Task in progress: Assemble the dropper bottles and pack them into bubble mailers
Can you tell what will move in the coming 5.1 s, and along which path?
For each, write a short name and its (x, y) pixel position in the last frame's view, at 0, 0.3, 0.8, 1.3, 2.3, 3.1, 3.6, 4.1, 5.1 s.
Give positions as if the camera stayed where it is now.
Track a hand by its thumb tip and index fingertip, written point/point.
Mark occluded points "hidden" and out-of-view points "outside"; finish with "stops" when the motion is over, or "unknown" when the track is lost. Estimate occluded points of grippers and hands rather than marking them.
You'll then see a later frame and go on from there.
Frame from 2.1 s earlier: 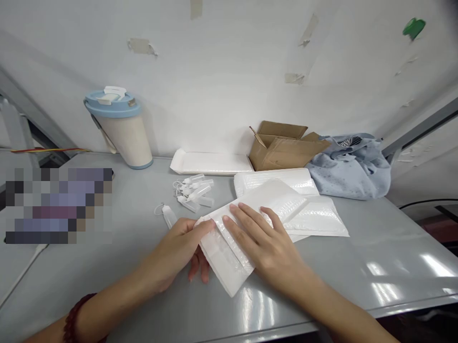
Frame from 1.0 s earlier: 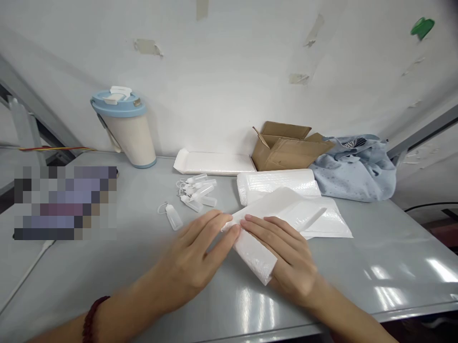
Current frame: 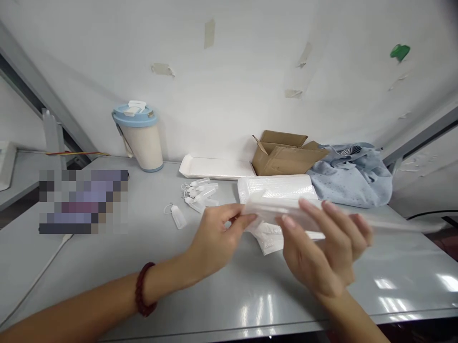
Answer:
white bubble mailer: (318, 214) (296, 206) stops
white bubble mailer: (218, 167) (218, 167) (218, 167) (222, 166) (221, 179) (266, 213) (277, 239) (267, 239) (266, 246)
left hand: (252, 214)/(255, 230) (269, 202)/(265, 216) (228, 177)/(224, 182) (216, 175)/(216, 170) (230, 198)/(230, 201) (219, 212)/(210, 191) (238, 236)/(234, 247) (231, 225)/(218, 243) (174, 209)/(179, 208)

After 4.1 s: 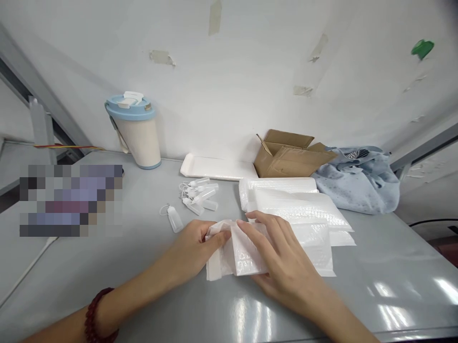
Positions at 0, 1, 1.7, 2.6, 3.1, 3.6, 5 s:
white bubble mailer: (272, 250) (270, 255) (270, 253) (273, 255) (272, 255) (271, 253) (263, 251)
small clear dropper bottle: (175, 219) (175, 219) (204, 234) (236, 248) (235, 248) (236, 248) hidden
small clear dropper bottle: hidden hidden hidden (196, 197) (195, 195) (183, 183) (226, 246)
left hand: (232, 231)/(218, 251) (171, 210)/(177, 209) (208, 238)/(215, 233) (194, 204)/(191, 206) (190, 198)/(186, 206) (174, 176)/(172, 185) (216, 246)/(211, 263)
right hand: (260, 254)/(237, 223) (251, 259)/(235, 228) (244, 257)/(232, 225) (247, 258)/(236, 225) (246, 256)/(235, 224) (247, 256)/(236, 224) (239, 265)/(230, 232)

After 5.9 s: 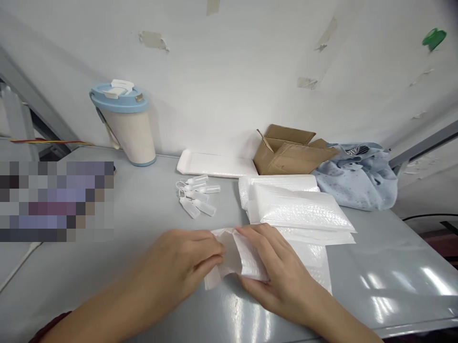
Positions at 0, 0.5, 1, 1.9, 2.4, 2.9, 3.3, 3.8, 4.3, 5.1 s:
white bubble mailer: (270, 261) (278, 271) (257, 253) (277, 251) (298, 243) (298, 192) stops
white bubble mailer: (217, 164) (217, 164) (217, 164) (217, 164) (217, 164) (217, 164) (222, 163) (231, 146) (255, 205) (248, 267)
left hand: (216, 255)/(209, 276) (224, 266)/(229, 288) (217, 229)/(202, 246) (210, 229)/(227, 227) (235, 234)/(240, 241) (253, 178)/(246, 187) (217, 172)/(212, 171) (208, 143)/(205, 147) (222, 233)/(229, 231) (207, 241)/(211, 244)
right hand: (246, 270)/(234, 235) (236, 278)/(228, 242) (239, 268)/(233, 235) (258, 258)/(233, 240) (287, 251)/(273, 234) (280, 212)/(275, 202) (272, 210)/(280, 197) (268, 208)/(282, 191) (278, 228)/(265, 224) (238, 295)/(227, 248)

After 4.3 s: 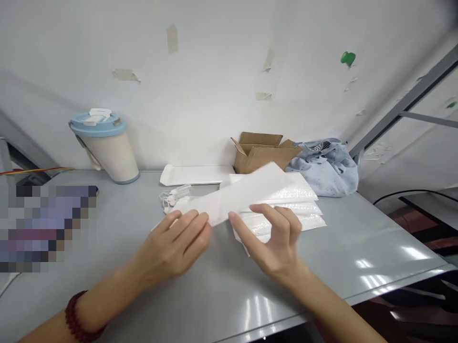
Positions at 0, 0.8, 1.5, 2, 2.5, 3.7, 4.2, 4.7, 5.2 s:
white bubble mailer: (225, 202) (221, 256) (228, 255) (232, 244) (237, 240) (244, 244) (245, 244) (247, 248) (244, 263)
small clear dropper bottle: (175, 215) (175, 215) (175, 215) hidden hidden (205, 238) hidden hidden hidden
left hand: (201, 232)/(208, 230) (188, 242)/(193, 244) (200, 250)/(191, 253) (184, 215)/(179, 230) (176, 222)/(185, 217) (202, 231)/(207, 244) (191, 220)/(192, 223) (173, 216)/(170, 222) (196, 249)/(194, 268)
right hand: (249, 220)/(233, 217) (221, 287)/(207, 245) (220, 279)/(204, 241) (223, 257)/(209, 238) (225, 248)/(216, 224) (223, 249)/(216, 223) (231, 250)/(220, 221) (230, 246)/(223, 216) (226, 274)/(205, 240)

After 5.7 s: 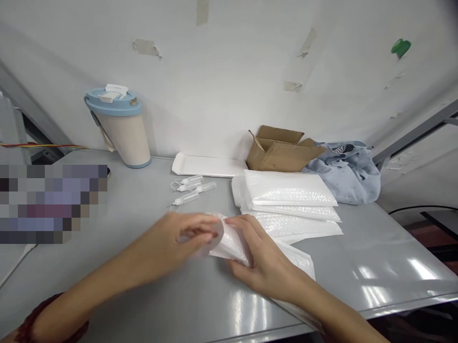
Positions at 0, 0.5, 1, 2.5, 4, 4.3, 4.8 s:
white bubble mailer: (262, 261) (243, 267) (250, 273) (278, 174) (269, 168) stops
white bubble mailer: (210, 166) (210, 166) (210, 166) (210, 166) (166, 169) (215, 223) (221, 243)
left hand: (209, 231)/(210, 231) (200, 219)/(193, 231) (200, 233)/(209, 237) (235, 165)/(233, 178) (147, 173)/(159, 172) (191, 250)/(203, 247) (212, 282)/(220, 281)
right hand: (234, 261)/(223, 224) (222, 300)/(212, 256) (227, 313)/(207, 255) (236, 239)/(235, 245) (257, 245)/(251, 231) (240, 275)/(238, 225) (232, 276)/(225, 224)

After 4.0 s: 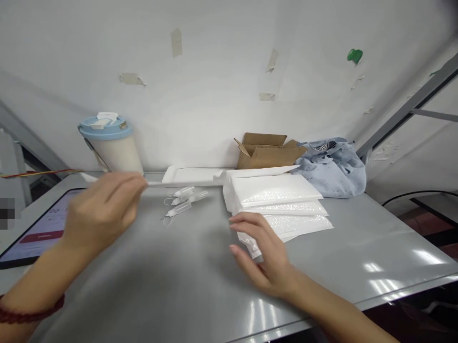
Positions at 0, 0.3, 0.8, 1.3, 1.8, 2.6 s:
white bubble mailer: (154, 183) (203, 229) (209, 247) (220, 248) (235, 247) (243, 240)
small clear dropper bottle: (179, 209) (179, 209) (179, 209) (179, 209) (179, 209) (185, 236)
left hand: (135, 189)/(147, 186) (181, 258)/(194, 254) (201, 286)/(211, 286) (185, 247)/(189, 245) (192, 229)/(181, 249) (175, 232)/(173, 242)
right hand: (240, 245)/(231, 232) (228, 276)/(222, 228) (226, 280)/(215, 229) (225, 273)/(212, 227) (227, 262)/(212, 235) (229, 251)/(219, 225)

